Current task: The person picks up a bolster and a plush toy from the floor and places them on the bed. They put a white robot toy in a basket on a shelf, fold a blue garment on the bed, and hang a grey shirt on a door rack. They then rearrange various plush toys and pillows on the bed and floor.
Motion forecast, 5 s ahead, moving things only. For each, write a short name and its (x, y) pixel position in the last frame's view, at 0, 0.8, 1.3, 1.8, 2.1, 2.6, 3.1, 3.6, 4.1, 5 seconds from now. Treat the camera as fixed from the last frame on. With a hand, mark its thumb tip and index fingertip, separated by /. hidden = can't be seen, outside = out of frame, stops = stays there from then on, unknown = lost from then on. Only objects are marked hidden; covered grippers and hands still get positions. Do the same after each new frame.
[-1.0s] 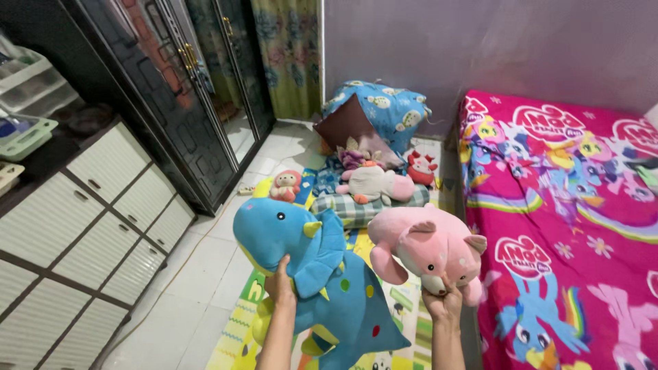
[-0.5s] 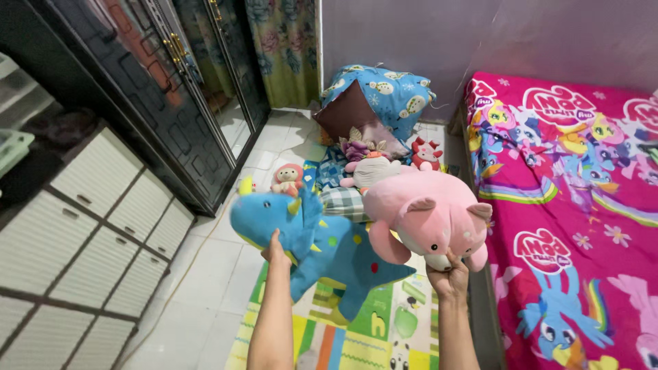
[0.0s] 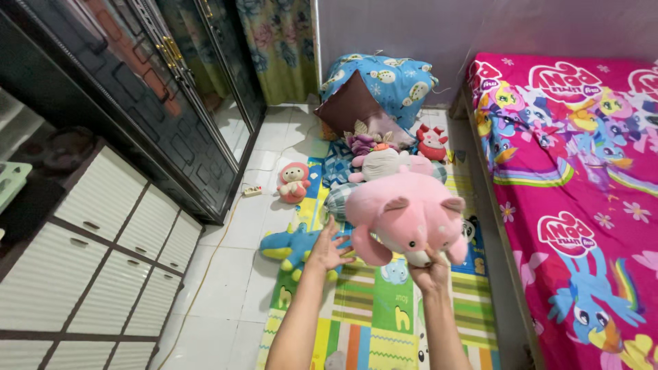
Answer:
pink round animal plush: (406, 216) (310, 207) (305, 222) stops
left hand: (330, 218)/(337, 228) (303, 204)/(304, 201) (350, 211)/(357, 209) (450, 199)/(460, 199) (512, 188)/(519, 189) (556, 170)/(562, 175) (578, 126)/(585, 136) (589, 103)/(597, 115) (618, 95)/(629, 106) outside
right hand: (430, 245)/(425, 235) (371, 228)/(365, 227) (453, 251)/(453, 249) (575, 280)/(585, 281) (634, 269)/(641, 265) outside outside outside outside outside

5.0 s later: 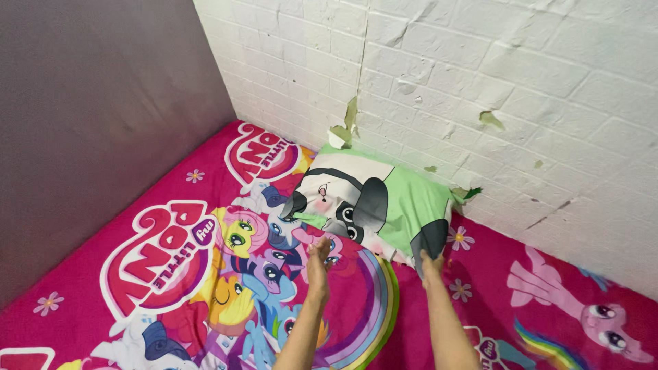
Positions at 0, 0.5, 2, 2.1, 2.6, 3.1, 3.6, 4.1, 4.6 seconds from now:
green panda pillow: (375, 206) (377, 209) outside outside outside outside hidden hidden hidden
left hand: (310, 246)/(324, 238) (301, 251)/(315, 245) outside outside outside unknown
right hand: (420, 243)/(441, 247) (420, 245)/(434, 255) outside outside outside outside unknown

